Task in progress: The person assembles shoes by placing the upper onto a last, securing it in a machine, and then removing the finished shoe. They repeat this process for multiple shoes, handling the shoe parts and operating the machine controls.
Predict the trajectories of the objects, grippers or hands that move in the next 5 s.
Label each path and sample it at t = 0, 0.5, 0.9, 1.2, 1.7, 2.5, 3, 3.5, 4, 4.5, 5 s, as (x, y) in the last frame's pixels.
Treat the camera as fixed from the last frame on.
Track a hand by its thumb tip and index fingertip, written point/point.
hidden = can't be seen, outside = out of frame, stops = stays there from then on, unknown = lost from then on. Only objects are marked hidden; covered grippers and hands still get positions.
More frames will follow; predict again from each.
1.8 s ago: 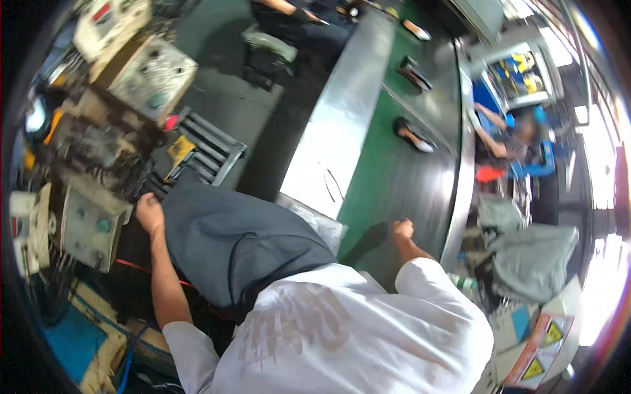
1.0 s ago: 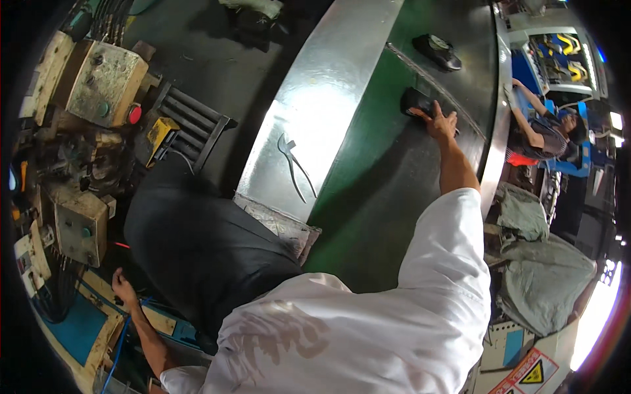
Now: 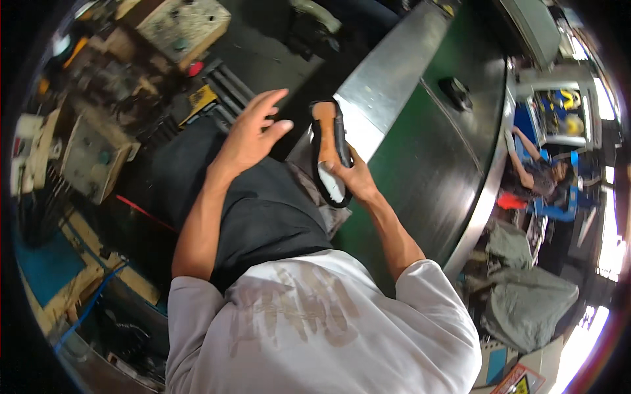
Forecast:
black shoe on last with orange and white insole: (63, 45) (63, 45) (63, 45) (63, 45) (63, 45) (68, 113) (100, 194) (117, 195) (110, 165) (122, 189) (168, 316)
black shoe on last with orange and white insole: (330, 153) (172, 200) (196, 187) (205, 175) (207, 163) (80, 55) (76, 62) (69, 52) (68, 48) (67, 44) (67, 41)
left hand: (283, 122)/(283, 93) (159, 229)/(134, 177) (166, 171)/(152, 151) (179, 154)/(176, 145) (172, 143)/(174, 134) (39, 134)/(66, 88) (91, 207)/(109, 181) (112, 206)/(123, 187) (112, 174)/(109, 165) (125, 188)/(116, 184) (167, 317)/(165, 317)
right hand: (327, 167)/(344, 147) (221, 205)/(210, 145) (212, 201)/(213, 155) (252, 205)/(216, 192) (249, 198)/(222, 187) (115, 81)/(88, 68) (98, 88)/(80, 74) (80, 71)/(67, 61) unknown

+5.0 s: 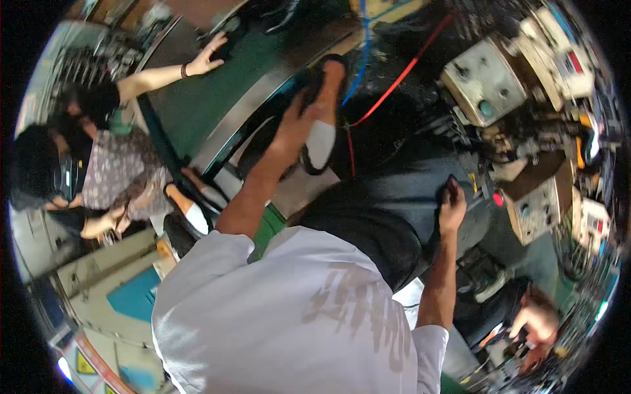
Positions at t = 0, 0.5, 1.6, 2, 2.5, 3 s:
black shoe on last with orange and white insole: (323, 113) (221, 162) hidden hidden hidden hidden
black shoe on last with orange and white insole: (403, 378) (403, 378) (403, 378) (403, 378) (403, 378) (398, 366)
left hand: (321, 110)/(309, 93) (215, 149)/(200, 153) (426, 281)/(435, 282) (395, 282)/(405, 283) (385, 281)/(407, 287) (383, 281)/(405, 287)
right hand: (449, 185)/(453, 177) (448, 185)/(450, 174) (360, 330)/(362, 333) (349, 346)/(347, 353) (394, 373)/(403, 378) (391, 364)/(394, 367)

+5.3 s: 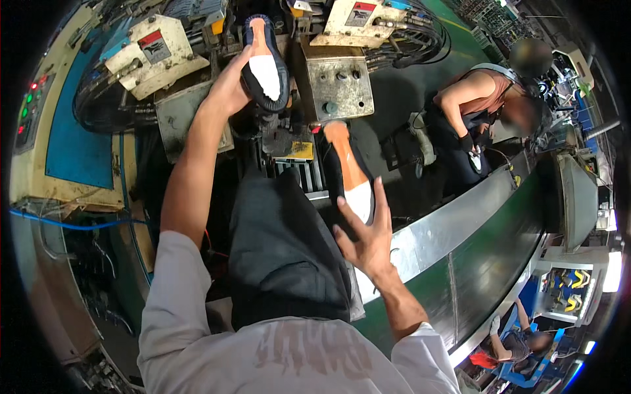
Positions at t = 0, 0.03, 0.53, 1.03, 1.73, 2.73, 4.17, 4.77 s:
black shoe on last with orange and white insole: (264, 64) (262, 63) (203, 151) (234, 214) (237, 206) (182, 289) hidden hidden
black shoe on last with orange and white insole: (352, 172) (349, 161) (270, 46) (259, 53) hidden (261, 26) stops
left hand: (244, 58)/(253, 62) (252, 45)/(266, 52) (188, 162)/(222, 150) (226, 209)/(238, 202) (232, 211)/(233, 205) (193, 272)/(189, 262) (328, 256)/(339, 241) (378, 275)/(385, 269)
right hand: (337, 232)/(338, 205) (339, 220)/(340, 190) (271, 90)/(266, 58) (248, 104)/(248, 67) (235, 45)/(243, 12) (230, 212)/(229, 197) (422, 279)/(424, 274) (405, 353)/(406, 355)

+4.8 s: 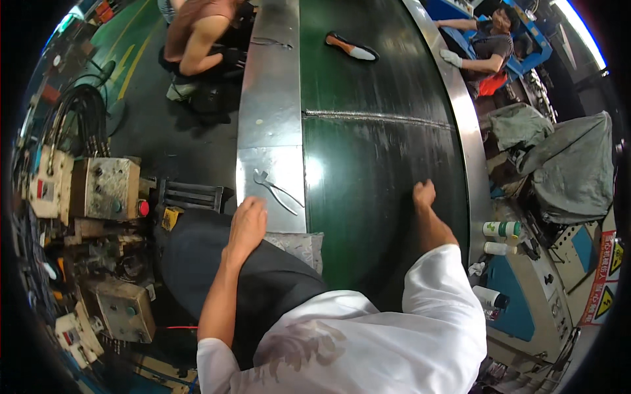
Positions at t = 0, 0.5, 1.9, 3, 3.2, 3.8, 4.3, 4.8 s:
black shoe on last with orange and white insole: (47, 270) (47, 270) (47, 270) (47, 270) (47, 270) (70, 272) (137, 357) (171, 361)
black shoe on last with orange and white insole: (352, 46) (352, 46) (201, 260) (191, 293) (190, 291) (97, 249) (67, 276) (67, 271)
left hand: (264, 213)/(263, 200) (301, 169)/(289, 147) (161, 249)/(159, 241) (170, 286)/(163, 277) (160, 288)/(161, 277) (67, 268)/(72, 258) (158, 370)/(157, 344) (190, 365)/(188, 345)
right hand: (419, 182)/(424, 180) (375, 69)/(383, 60) (233, 271)/(232, 251) (240, 296)/(212, 308) (237, 295)/(211, 305) (129, 268)/(102, 273) (94, 281)/(77, 287) (94, 279)/(75, 281)

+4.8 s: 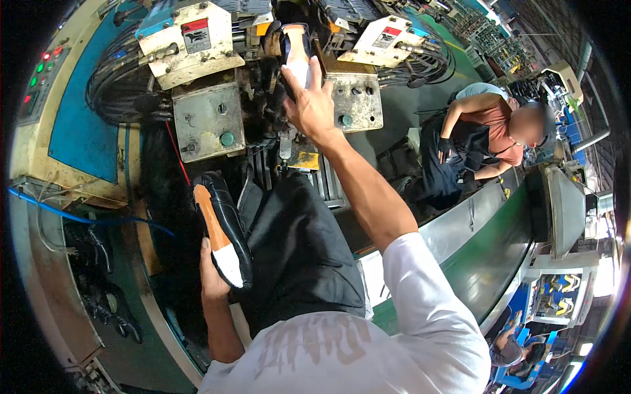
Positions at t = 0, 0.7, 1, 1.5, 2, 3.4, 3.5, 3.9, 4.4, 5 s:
black shoe on last with orange and white insole: (221, 231) (255, 190) (266, 170) (191, 259) (197, 374) hidden hidden hidden hidden hidden
black shoe on last with orange and white insole: (299, 59) (291, 30) (293, 26) (298, 21) stops
metal lasting pliers: (393, 272) (393, 272) (393, 272) (393, 272) (393, 272) (393, 272) (393, 272) (393, 273) (393, 274) (377, 236)
left hand: (198, 239)/(225, 234) (240, 204)/(242, 186) (258, 195)/(245, 167) (212, 266)/(186, 247) (197, 374)/(193, 383) (226, 218)/(213, 203) (246, 212)/(230, 196) (260, 201)/(250, 190) (238, 188)/(229, 176) (246, 129)/(242, 119)
right hand: (289, 102)/(285, 69) (281, 34)/(278, 18) (284, 34)/(283, 13) (290, 165)/(288, 151) (292, 185)/(288, 175) (285, 203)/(287, 194) (287, 201)/(290, 193) (300, 195)/(300, 187) (385, 278)/(397, 273) (371, 239)/(361, 235)

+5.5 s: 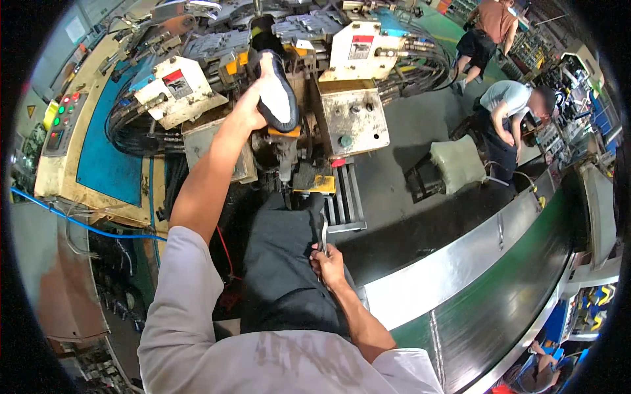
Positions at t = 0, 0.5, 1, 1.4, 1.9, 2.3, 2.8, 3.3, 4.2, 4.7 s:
black shoe on last with orange and white insole: (275, 91) (287, 222) (300, 261) (293, 268) (283, 273) (189, 323) (197, 392) (197, 381) hidden hidden
metal lasting pliers: (323, 236) (357, 256) (322, 235) (315, 230) (373, 261) hidden hidden hidden hidden hidden
left hand: (265, 74)/(278, 82) (296, 222)/(279, 191) (309, 271)/(289, 239) (305, 274)/(288, 244) (293, 283)/(275, 254) (218, 324)/(186, 312) (206, 387)/outside (207, 375)/(197, 386) (253, 245)/(254, 235) (298, 229)/(303, 225)
right hand: (313, 254)/(313, 246) (356, 267)/(360, 261) (337, 240)/(341, 232) (332, 243)/(337, 232) (373, 276)/(381, 264) (401, 274)/(411, 265) (301, 228)/(298, 218) (304, 232)/(295, 224) (298, 249)/(295, 240) (308, 245)/(307, 239)

